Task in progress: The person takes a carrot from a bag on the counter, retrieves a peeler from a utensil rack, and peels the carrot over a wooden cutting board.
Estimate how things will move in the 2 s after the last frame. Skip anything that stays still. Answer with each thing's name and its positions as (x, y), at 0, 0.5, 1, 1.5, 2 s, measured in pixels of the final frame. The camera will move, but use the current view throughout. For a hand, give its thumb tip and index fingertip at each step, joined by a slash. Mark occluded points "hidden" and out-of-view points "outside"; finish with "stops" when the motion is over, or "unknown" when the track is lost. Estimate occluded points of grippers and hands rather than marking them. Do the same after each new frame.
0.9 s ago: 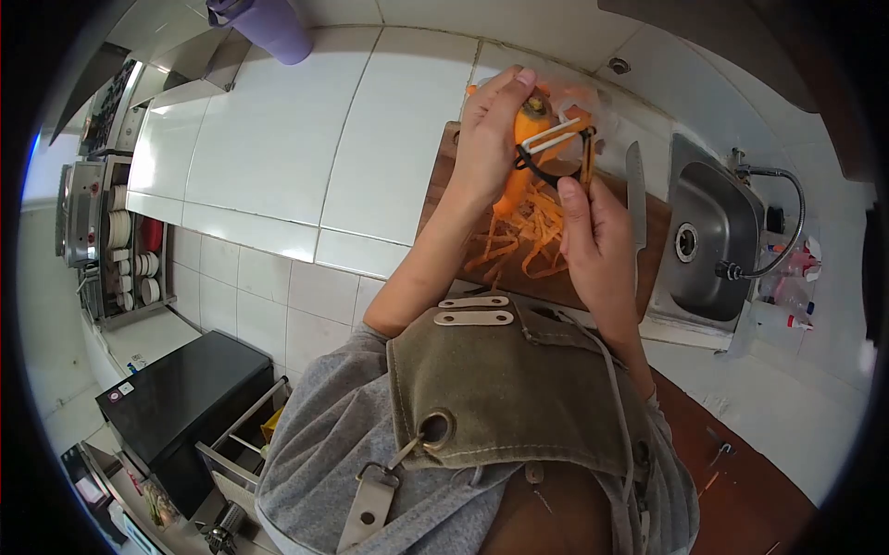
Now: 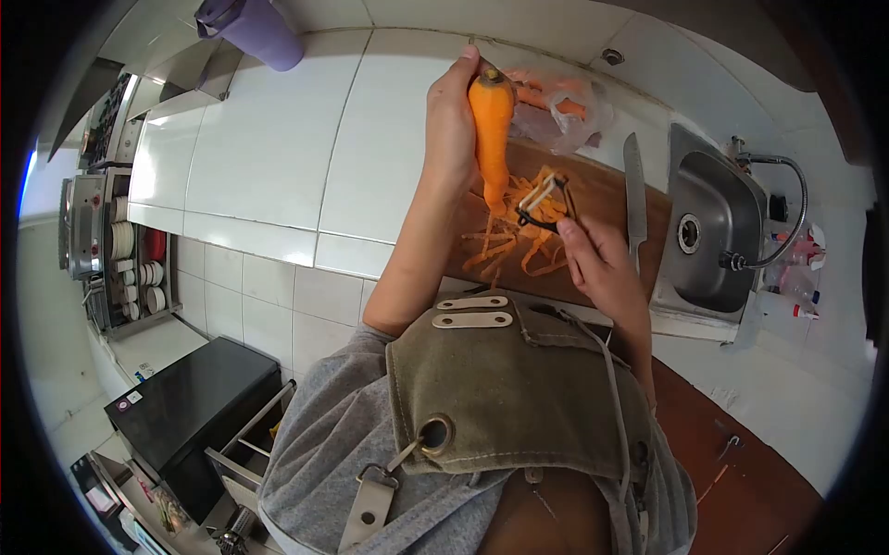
large orange carrot: (492, 135) (503, 140) (489, 130) (468, 127) (465, 128)
black Y-shaped peeler: (547, 207) (544, 141) (509, 189) (506, 220) (563, 241)
left hand: (469, 52)/(492, 80) (485, 52)/(519, 85) (463, 50)/(491, 79) (433, 47)/(457, 64) (417, 50)/(457, 66)
right hand: (561, 222)/(560, 254) (549, 165)/(546, 184) (513, 210)/(520, 216) (509, 235)/(518, 237) (575, 240)/(574, 268)

